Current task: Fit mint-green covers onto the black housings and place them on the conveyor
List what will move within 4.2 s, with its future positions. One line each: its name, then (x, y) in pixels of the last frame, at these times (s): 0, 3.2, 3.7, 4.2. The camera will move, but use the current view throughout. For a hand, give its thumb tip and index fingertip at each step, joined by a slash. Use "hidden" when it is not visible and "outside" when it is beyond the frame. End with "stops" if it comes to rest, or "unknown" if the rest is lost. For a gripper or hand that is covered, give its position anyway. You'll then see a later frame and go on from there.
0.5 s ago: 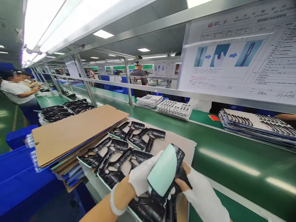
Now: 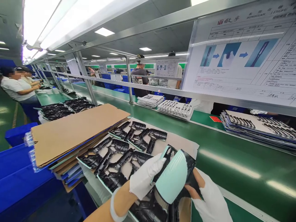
mint and black housing half: (175, 176) (152, 177) (148, 184) (165, 176)
mint and black housing half: (165, 157) (162, 159) (166, 170) (160, 189)
left hand: (165, 167)/(172, 157) (155, 172)/(152, 150) (143, 157)/(153, 153) (160, 192)/(155, 153)

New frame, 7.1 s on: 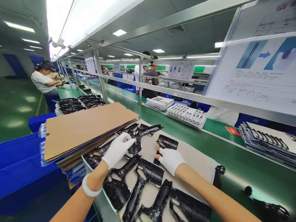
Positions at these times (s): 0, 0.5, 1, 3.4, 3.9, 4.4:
mint and black housing half: (138, 138) (135, 154) (157, 161) (177, 169) (185, 183) (172, 211)
mint and black housing half: (166, 146) (166, 159) (167, 183) (180, 192) (183, 207) (185, 200)
left hand: (135, 137)/(132, 141) (136, 163)/(133, 147) (154, 160)/(166, 153) (177, 208)/(163, 156) (178, 212)/(164, 158) (176, 215)/(165, 160)

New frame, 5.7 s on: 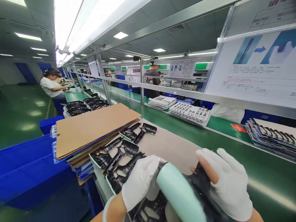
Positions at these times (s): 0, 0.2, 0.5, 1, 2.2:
mint and black housing half: (185, 192) (227, 138) hidden hidden hidden
mint and black housing half: (130, 132) (130, 132) (130, 132) (131, 129) (138, 157)
left hand: (159, 158)/(168, 164) (149, 155)/(153, 157) (120, 140)/(125, 139) (126, 131)/(125, 131) (133, 149)/(139, 148)
right hand: (204, 164)/(202, 154) (216, 152)/(213, 151) unknown

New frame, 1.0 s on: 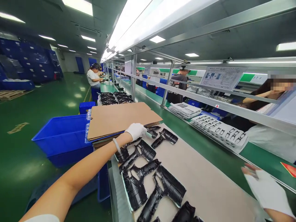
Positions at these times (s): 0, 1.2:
mint and black housing half: (151, 131) (160, 168)
left hand: (147, 132)/(145, 132) (159, 159)/(163, 158)

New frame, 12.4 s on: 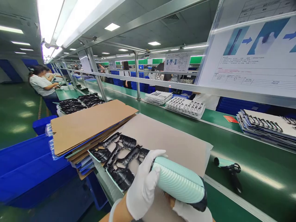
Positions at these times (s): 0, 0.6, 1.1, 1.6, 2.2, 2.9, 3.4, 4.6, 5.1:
mint and black housing half: (181, 171) (182, 173) (175, 198) (174, 190) (164, 178) hidden hidden hidden hidden
mint and black housing half: (179, 186) (180, 189) (183, 185) (197, 192) (197, 200) hidden hidden hidden hidden
mint and black housing half: (123, 173) (123, 173) (123, 173) (123, 173) (123, 173) (123, 173) (123, 174) (137, 151) hidden
mint and black housing half: (143, 155) (143, 155) (143, 155) (143, 155) (143, 155) (143, 155) (143, 155) hidden (156, 169)
left hand: (158, 164)/(163, 153) (156, 162)/(164, 155) (182, 197)/(167, 156) (186, 211)/(168, 154) (174, 176)/(173, 155) (124, 150)/(124, 149) (108, 180)/(117, 182) (136, 148)/(127, 136) unknown

